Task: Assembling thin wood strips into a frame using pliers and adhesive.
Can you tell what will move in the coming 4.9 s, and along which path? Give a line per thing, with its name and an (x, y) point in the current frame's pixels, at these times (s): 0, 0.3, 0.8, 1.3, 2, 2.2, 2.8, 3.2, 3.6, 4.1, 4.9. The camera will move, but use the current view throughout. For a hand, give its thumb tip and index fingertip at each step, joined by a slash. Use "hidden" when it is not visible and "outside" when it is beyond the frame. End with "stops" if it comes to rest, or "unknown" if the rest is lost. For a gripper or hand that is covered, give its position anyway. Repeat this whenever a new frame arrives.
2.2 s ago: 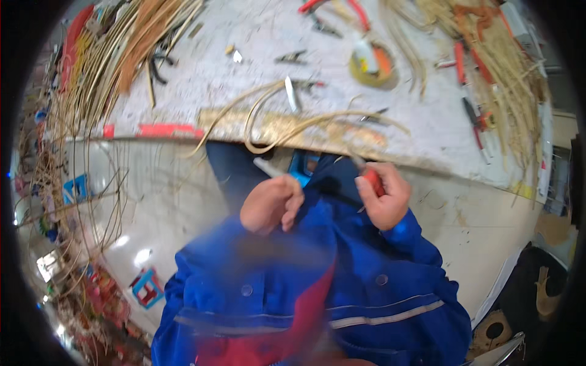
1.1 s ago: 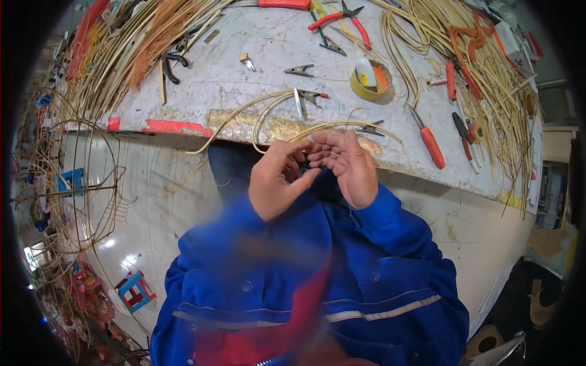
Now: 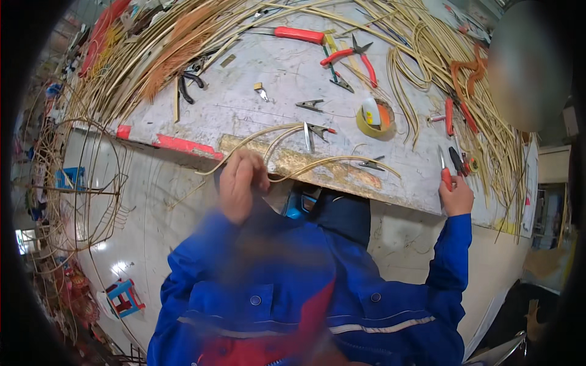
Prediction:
looped wood strip assembly: (273, 154) (300, 164) (293, 176) (284, 202) (283, 215) (284, 216) (289, 208) (292, 214) (294, 216) (297, 223) (304, 223)
thin binding strip: hidden hidden hidden hidden (286, 186) (287, 186) hidden hidden hidden hidden (299, 210)
left hand: (246, 157)/(256, 167) (297, 133)/(293, 123) (285, 175)/(278, 165) (261, 198)/(259, 193) (272, 192)/(273, 184) (274, 193)/(275, 183) (278, 211)/(278, 204) (278, 219)/(278, 211) (282, 219)/(283, 212) (286, 226)/(286, 220) (293, 228)/(294, 219)
right hand: (442, 181)/(448, 180) (389, 169)/(393, 167) (299, 181)/(304, 163) (298, 207)/(305, 195) (296, 192)/(297, 188) (299, 191)/(300, 190) (289, 196)/(290, 190) (295, 209)/(293, 206) (302, 229)/(301, 223) (301, 227)/(300, 223) (304, 208)/(304, 203)

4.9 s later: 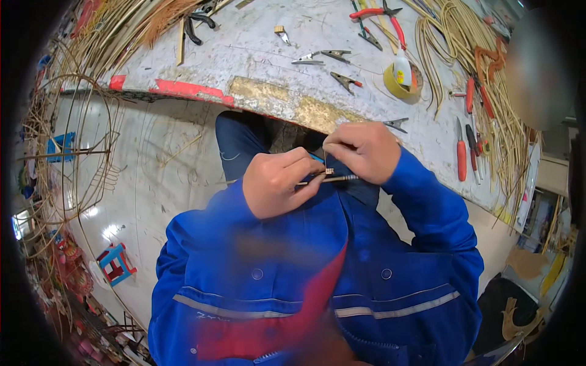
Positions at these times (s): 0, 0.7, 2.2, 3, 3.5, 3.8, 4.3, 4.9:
looped wood strip assembly: (326, 176) (325, 179) (314, 171) (368, 149) (273, 141) (279, 137) (295, 126) (305, 123)
left hand: (317, 179)/(320, 169) (316, 180)/(320, 171) (311, 176)/(312, 164) (295, 173)/(293, 164) (260, 136)/(265, 134) (265, 140)/(266, 128) (291, 133)/(290, 129) (294, 124)/(294, 126)
right hand: (332, 157)/(331, 153) (334, 163)/(334, 159) (326, 168)/(324, 162) (285, 181)/(286, 176) (274, 142)/(270, 144) (280, 137)/(278, 138) (298, 132)/(297, 135) (382, 92)/(392, 90)

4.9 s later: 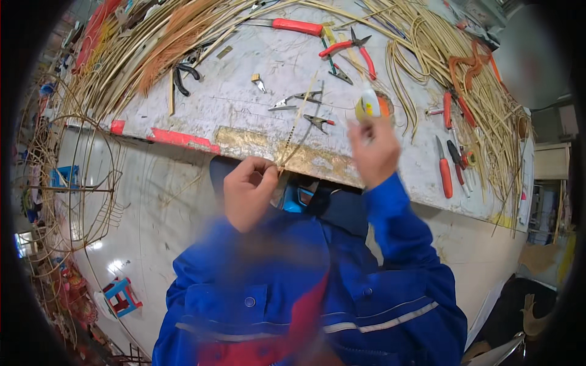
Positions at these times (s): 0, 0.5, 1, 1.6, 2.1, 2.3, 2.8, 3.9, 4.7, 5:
looped wood strip assembly: (282, 165) (286, 161) (288, 161) (288, 162) (285, 173) (279, 170) (235, 177) (252, 127) hidden hidden
white glue bottle: (370, 102) (361, 127) (317, 187) (320, 186) (300, 165) (298, 158) (343, 154) (378, 101) stops
left hand: (271, 167)/(273, 169) (282, 165)/(281, 167) (284, 166)/(283, 167) (284, 166)/(283, 167) (278, 173)/(276, 171) (276, 188)/(267, 175) (215, 140)/(215, 138) (222, 107)/(221, 105) (260, 125)/(265, 131) (260, 114)/(263, 124)
right hand: (351, 125)/(361, 121) (360, 132)/(365, 132) (319, 195)/(324, 192) (322, 191)/(328, 190) (306, 166)/(301, 165) (303, 159)/(299, 158) (350, 152)/(348, 151) (374, 106)/(386, 102) (414, 118)/(414, 118) (417, 91)/(418, 91)

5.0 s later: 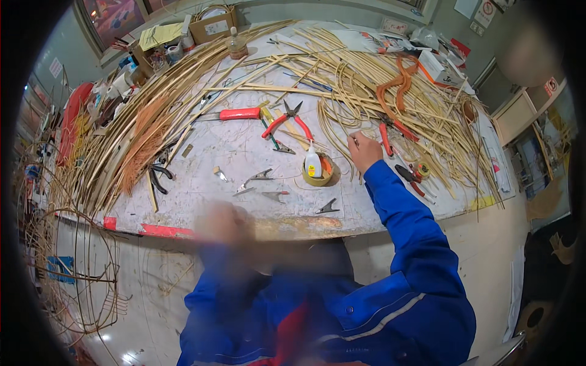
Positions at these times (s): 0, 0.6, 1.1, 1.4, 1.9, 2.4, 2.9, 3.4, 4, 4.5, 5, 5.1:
looped wood strip assembly: hidden hidden hidden (206, 174) (224, 196) (215, 209) (228, 221) (230, 206) (223, 220) stops
bunch of curved wood strips: (337, 119) (348, 91) (194, 158) (177, 154) (222, 164) (219, 170) (218, 181) (210, 177) stops
black-handled cutting pliers: (158, 176) (158, 176) (158, 176) (158, 176) (158, 176) (158, 176) (158, 176) (158, 176) (158, 173) (151, 183) (278, 229) (281, 229)
left hand: (227, 203)/(232, 211) (244, 199)/(242, 203) (215, 189)/(224, 175) (206, 193)/(207, 195) (212, 215)/(210, 207) (201, 224)/(199, 217) (215, 231)/(213, 225) (221, 221)/(218, 214) (163, 183)/(159, 189) (148, 188)/(152, 199) (272, 251)/(263, 247) (276, 254)/(268, 249)
right hand: (349, 138)/(352, 138) (366, 135)/(370, 135) (234, 207)/(230, 197) (264, 227)/(265, 220) (328, 218)/(333, 208) (333, 213)/(338, 206) (336, 212)/(337, 206) (337, 209)/(338, 206) (338, 211)/(339, 208) (336, 212)/(337, 210) (275, 242)/(271, 243) (277, 239)/(271, 240)

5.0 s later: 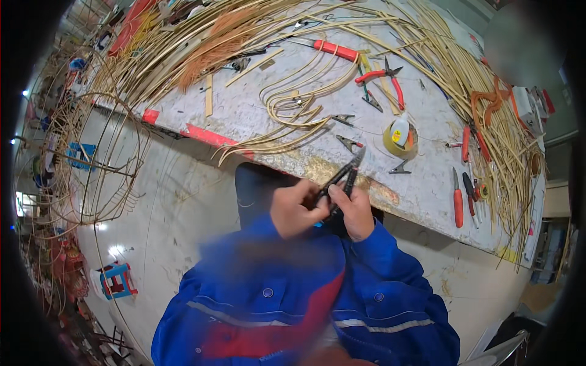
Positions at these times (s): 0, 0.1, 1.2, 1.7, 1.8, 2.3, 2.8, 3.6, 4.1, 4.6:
looped wood strip assembly: (279, 146) (279, 146) (290, 139) (296, 134) (295, 130) (299, 124) (297, 136) (297, 153) (299, 153) (301, 146)
black-handled cutting pliers: (342, 180) (346, 181) (368, 171) (368, 170) (368, 170) (367, 170) (368, 170) (332, 185) (338, 182) (361, 162)
left hand: (325, 201)/(317, 193) (328, 206)/(323, 197) (293, 147)/(286, 146) (296, 141)/(291, 138) (295, 139)/(291, 136) (299, 130)/(295, 125) (296, 145)/(295, 138) (299, 168)/(301, 159) (304, 168)/(307, 160) (301, 161)/(303, 155)
right hand: (331, 192)/(325, 192) (336, 190)/(328, 189) (358, 176)/(355, 177) (359, 177)/(356, 177) (359, 177)/(357, 177) (358, 178)/(355, 177) (359, 177)/(356, 178) (336, 189)/(325, 197) (339, 184)/(333, 195) (357, 180)/(364, 165)

